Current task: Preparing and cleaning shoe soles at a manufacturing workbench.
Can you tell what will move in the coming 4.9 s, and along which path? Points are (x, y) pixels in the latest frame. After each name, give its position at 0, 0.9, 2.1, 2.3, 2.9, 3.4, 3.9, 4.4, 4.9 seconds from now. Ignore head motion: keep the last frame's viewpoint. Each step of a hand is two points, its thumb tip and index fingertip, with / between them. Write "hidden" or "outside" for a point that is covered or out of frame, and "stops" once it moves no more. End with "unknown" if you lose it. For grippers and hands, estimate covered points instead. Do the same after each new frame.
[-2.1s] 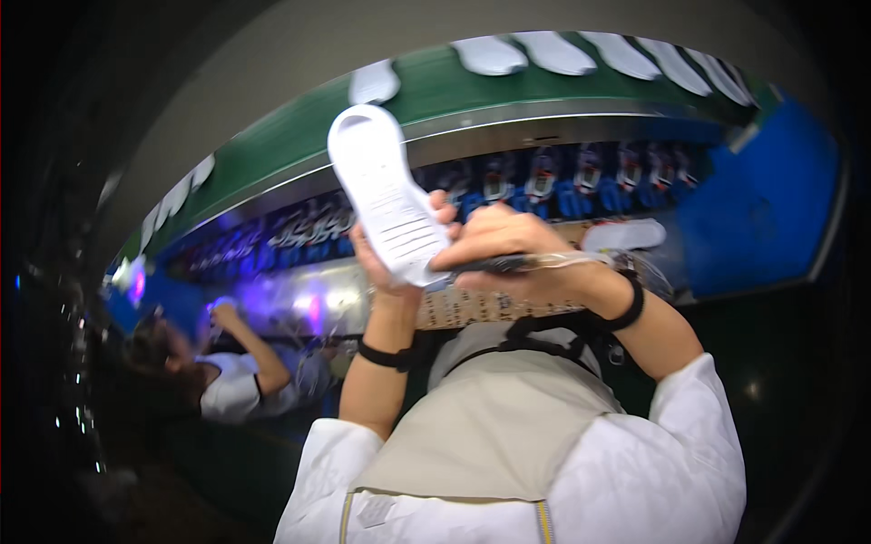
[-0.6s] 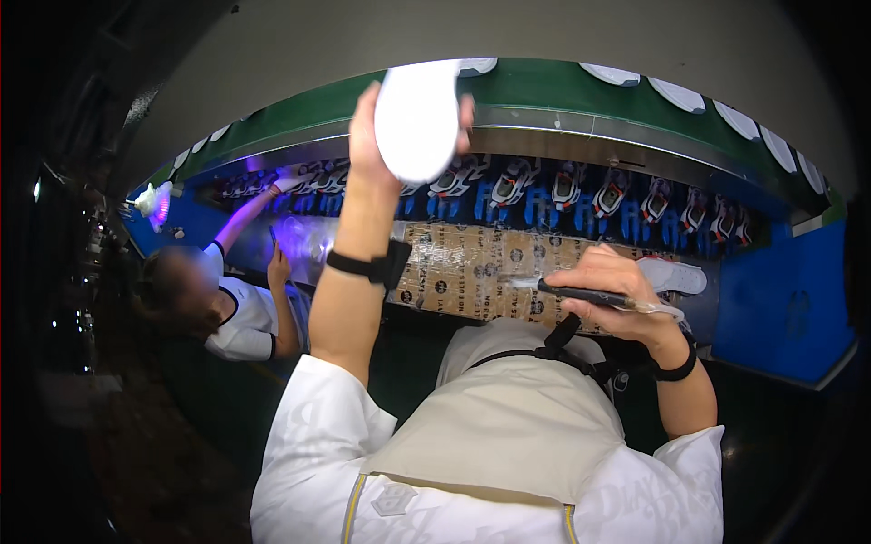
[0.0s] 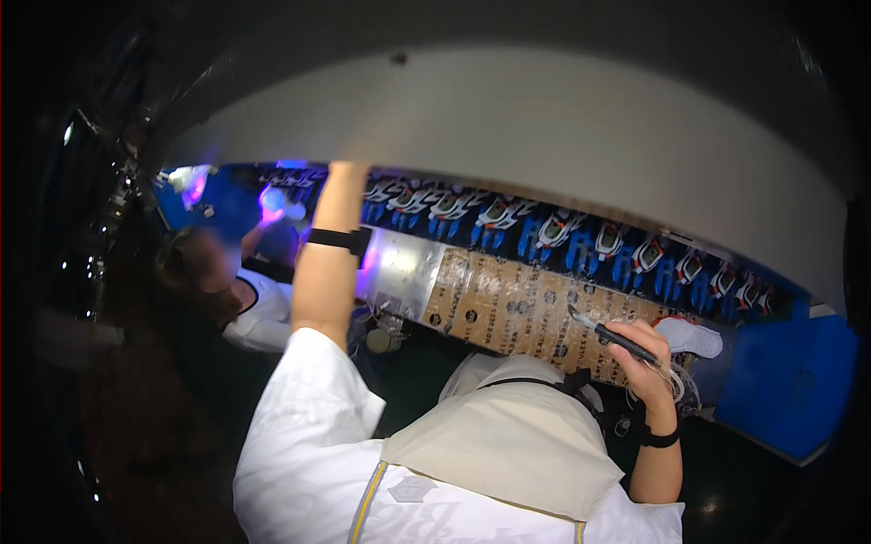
black glue brush with clear tube: (619, 340) (639, 304) (553, 351) (559, 347) (550, 376) (565, 358) (571, 355) (562, 335) (568, 319)
white shoe sole: hidden hidden (522, 330) (512, 325) (495, 287) (524, 262) (550, 287) (507, 290) (467, 306)
left hand: (358, 116)/(355, 108) (285, 148)/(291, 139) (471, 285)/(524, 272) (463, 275)/(525, 268) (442, 236)/(520, 235) (465, 191)/(562, 218) (579, 217)/(591, 252) (528, 233)/(549, 269) (415, 287)/(460, 285)
right hand: (610, 349)/(612, 328) (627, 300)/(627, 288) (538, 357)/(528, 340) (535, 367)/(529, 349) (538, 392)/(523, 376) (547, 377)/(532, 355) (559, 372)/(536, 354) (548, 354)/(527, 333) (558, 329)/(553, 316)

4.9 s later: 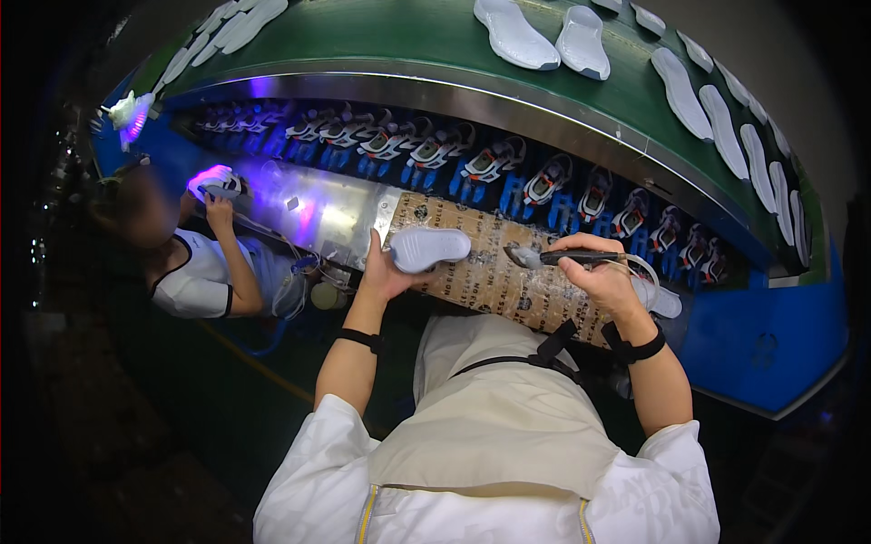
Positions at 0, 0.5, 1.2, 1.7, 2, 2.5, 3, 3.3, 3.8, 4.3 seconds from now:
black glue brush with clear tube: (569, 256) (547, 238) (555, 222) (516, 263) (522, 278) (535, 315) (559, 300) (562, 303) (569, 292) (588, 283)
white shoe sole: (429, 248) (488, 264) (506, 252) (493, 228) (482, 209) (481, 174) (526, 152) (559, 183) (544, 204) (477, 75)
left hand: (370, 227)/(420, 225) (465, 263)/(503, 260) (461, 239)/(521, 237) (449, 232)/(498, 213) (444, 215)/(491, 193) (428, 168)/(497, 156) (455, 139)/(538, 155) (510, 148)/(558, 178) (521, 162)/(540, 195) (437, 48)/(507, 62)
right hand: (559, 267)/(550, 253) (528, 241)/(527, 236) (534, 219)/(537, 201) (498, 260)/(493, 239) (502, 278)/(492, 252) (519, 325)/(500, 307) (539, 312)/(524, 288) (544, 317)/(526, 298) (549, 302)/(529, 280) (562, 295)/(559, 264)

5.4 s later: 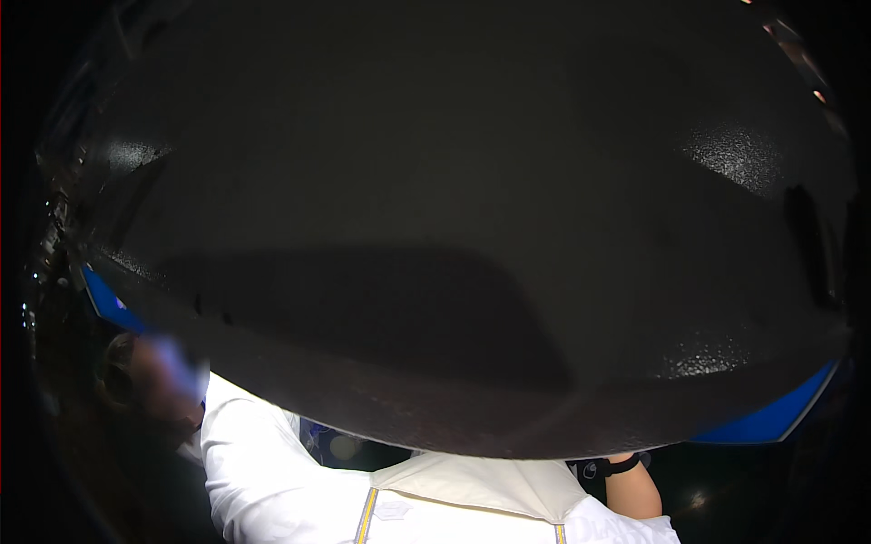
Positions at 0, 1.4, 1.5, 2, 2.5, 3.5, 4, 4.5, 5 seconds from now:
black glue brush with clear tube: hidden (516, 478) (523, 471) (527, 501) (537, 498) (575, 470) (569, 468) (541, 455) (531, 422)
white shoe sole: hidden (494, 459) (494, 464) (472, 443) (452, 432) (540, 400) (510, 399) (457, 394) (445, 431)
left hand: (230, 235)/(228, 237) (445, 434)/(495, 413) (444, 436)/(497, 421) (423, 418)/(483, 402) (388, 407)/(472, 394) (550, 342)/(573, 345) (551, 355)/(537, 356) (450, 342)/(480, 356) (413, 412)/(452, 417)
right hand: (570, 405)/(572, 395) (506, 482)/(497, 472) (513, 479)/(503, 465) (516, 504)/(502, 500) (523, 510)/(505, 506) (554, 478)/(536, 474) (554, 474)/(531, 472) (532, 463)/(514, 458) (520, 428)/(514, 421)

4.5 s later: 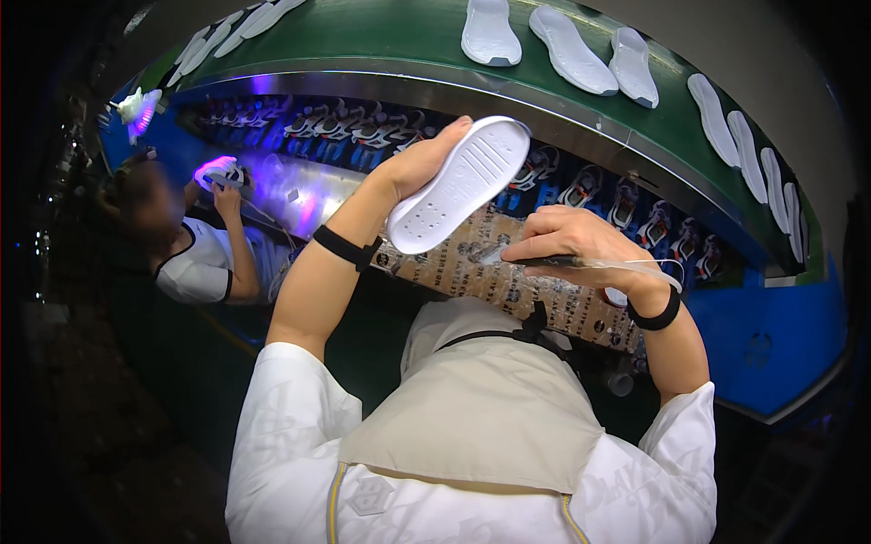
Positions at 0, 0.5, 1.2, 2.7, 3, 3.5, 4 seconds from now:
black glue brush with clear tube: (544, 260) (536, 242) (491, 280) (500, 262) (494, 270) (505, 293) (515, 287)
white shoe sole: (460, 185) (441, 266) (468, 208) (445, 185) (426, 161) (482, 156) (493, 181)
left hand: (461, 117)/(491, 153) (412, 240)/(452, 253) (439, 207)/(484, 198) (408, 183)/(466, 164) (379, 165)/(449, 141) (428, 130)/(505, 144) (468, 144)/(510, 171)
right hand: (532, 271)/(512, 253) (522, 246)/(517, 238) (481, 284)/(475, 268) (474, 275)/(458, 251) (473, 295)/(454, 272) (496, 304)/(476, 281) (508, 303)/(480, 282)

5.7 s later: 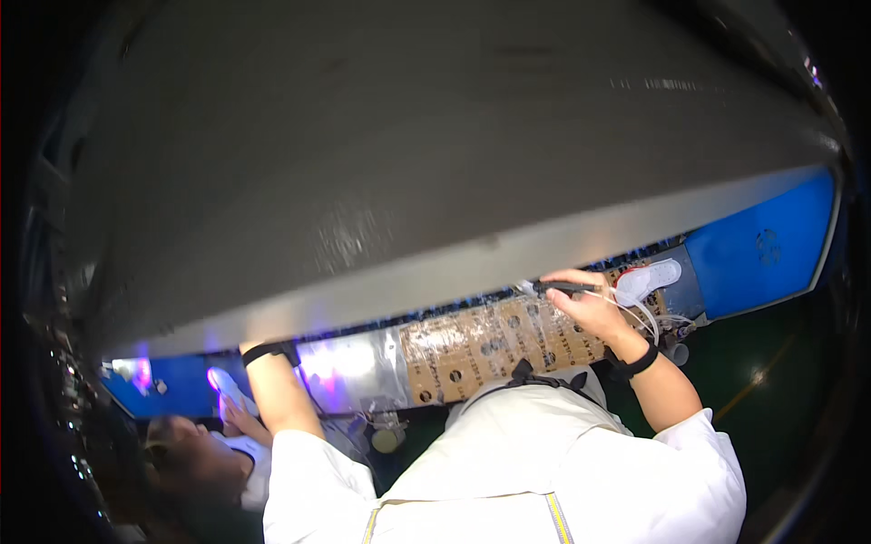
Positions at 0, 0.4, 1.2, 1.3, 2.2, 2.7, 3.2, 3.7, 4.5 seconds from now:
black glue brush with clear tube: (565, 287) (564, 284) (548, 295) (545, 307) (561, 393) (572, 380) (570, 352) (568, 341) (527, 347)
white shoe sole: hidden (438, 356) (535, 345) (533, 345) (483, 351) (506, 366) (573, 375) (534, 351) (425, 346)
left hand: (210, 286)/(216, 277) (378, 303)/(394, 297) (453, 305)/(504, 280) (449, 306)/(496, 279) (372, 311)/(447, 269) (363, 284)/(472, 245) (468, 204)/(543, 216) (508, 213)/(532, 238) (381, 292)/(431, 284)
right hand: (551, 295)/(547, 283) (556, 291)/(546, 282) (535, 320)/(521, 302) (536, 332)/(522, 316) (553, 399)/(530, 395) (560, 389)/(541, 381) (563, 368)/(541, 359) (561, 364)/(537, 358) (526, 366)/(506, 358)

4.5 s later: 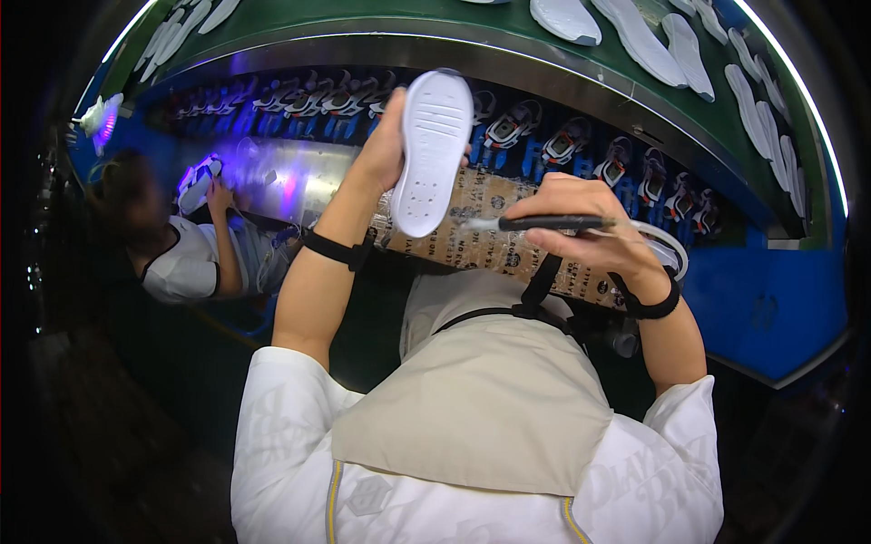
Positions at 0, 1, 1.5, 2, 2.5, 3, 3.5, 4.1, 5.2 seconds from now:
black glue brush with clear tube: (544, 222) (484, 236) (483, 225) (488, 205) (507, 250) (492, 295) (507, 287) (510, 253) (435, 181)
white shoe sole: (431, 152) (467, 175) (464, 176) (446, 170) (419, 146) (401, 109) (482, 122) (469, 147) (412, 191)
left hand: (403, 91)/(460, 113) (441, 183)/(484, 170) (431, 182)/(482, 160) (409, 173)/(461, 150) (381, 153)/(452, 126) (338, 120)/(448, 95) (411, 90)/(497, 122) (424, 107)/(468, 136) (375, 179)/(432, 173)
right hand: (531, 243)/(514, 220) (479, 232)/(479, 214) (465, 215)/(453, 188) (468, 216)/(458, 188) (469, 285)/(442, 260) (483, 309)/(460, 287) (492, 295)/(461, 274) (485, 278)/(454, 255) (448, 191)/(429, 161)

